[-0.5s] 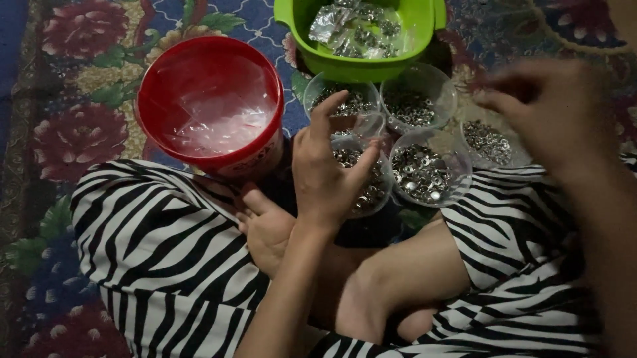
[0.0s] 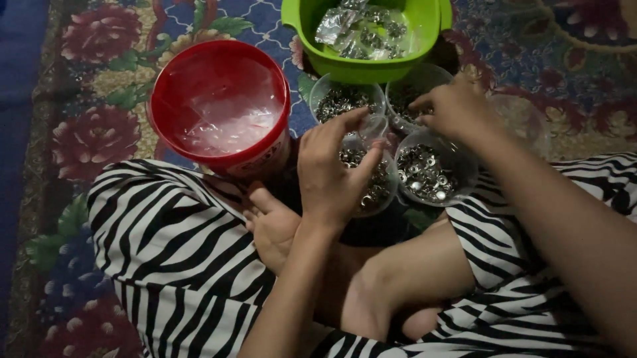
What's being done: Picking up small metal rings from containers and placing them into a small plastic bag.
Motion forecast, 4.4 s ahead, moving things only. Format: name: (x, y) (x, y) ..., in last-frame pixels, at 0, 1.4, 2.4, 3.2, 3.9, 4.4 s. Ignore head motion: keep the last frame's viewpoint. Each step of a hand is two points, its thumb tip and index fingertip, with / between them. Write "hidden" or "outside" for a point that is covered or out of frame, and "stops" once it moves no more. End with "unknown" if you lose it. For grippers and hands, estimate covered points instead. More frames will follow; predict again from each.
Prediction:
left hand: (380, 145)/(366, 111) (379, 139)/(362, 112) (373, 137)/(355, 107) stops
right hand: (423, 119)/(420, 109) (410, 122)/(409, 119) (373, 100)/(366, 99) (394, 87)/(386, 81) (416, 129)/(413, 128) (382, 107)/(382, 95)

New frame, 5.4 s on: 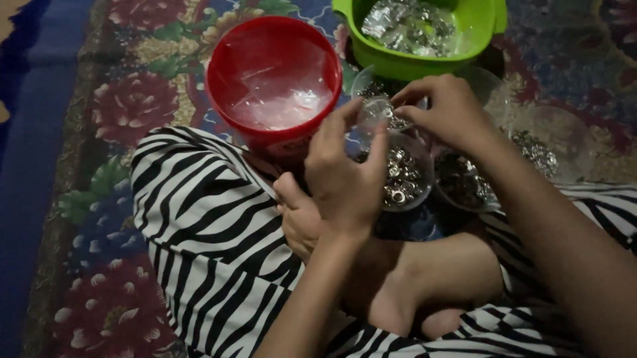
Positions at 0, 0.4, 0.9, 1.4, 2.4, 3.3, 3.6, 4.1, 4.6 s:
small clear plastic bag: (373, 113) (348, 127) (355, 127) (370, 121) (378, 110) stops
left hand: (383, 127)/(361, 100) (355, 133)/(338, 111) (360, 133)/(346, 113) (375, 131)/(363, 106) (383, 123)/(369, 95) (383, 115)/(368, 95) stops
right hand: (398, 116)/(396, 105) (404, 149)/(395, 138) (378, 159)/(378, 146) (410, 117)/(414, 112) (388, 103)/(385, 93) (386, 100)/(374, 67) (399, 99)/(388, 82) (394, 93)/(393, 86) (389, 97)/(373, 85)

